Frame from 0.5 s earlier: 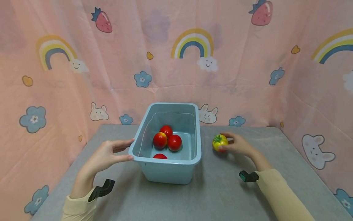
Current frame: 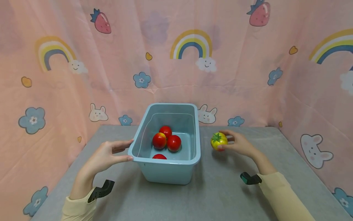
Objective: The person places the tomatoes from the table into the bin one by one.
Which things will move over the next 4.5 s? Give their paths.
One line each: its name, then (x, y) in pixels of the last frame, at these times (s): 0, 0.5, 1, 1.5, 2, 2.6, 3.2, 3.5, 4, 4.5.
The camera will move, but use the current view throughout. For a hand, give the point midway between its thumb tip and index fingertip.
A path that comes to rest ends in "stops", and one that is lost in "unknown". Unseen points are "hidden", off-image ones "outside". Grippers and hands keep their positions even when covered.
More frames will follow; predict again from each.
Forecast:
yellow tomato with green stem: (219, 141) (219, 141) (218, 139) (218, 134) (214, 128) (204, 124) (191, 123) (187, 124) (182, 153) (182, 153)
right hand: (223, 138) (223, 137) (222, 135) (221, 130) (219, 125) (209, 121) (197, 120) (192, 121) (189, 120) (202, 121)

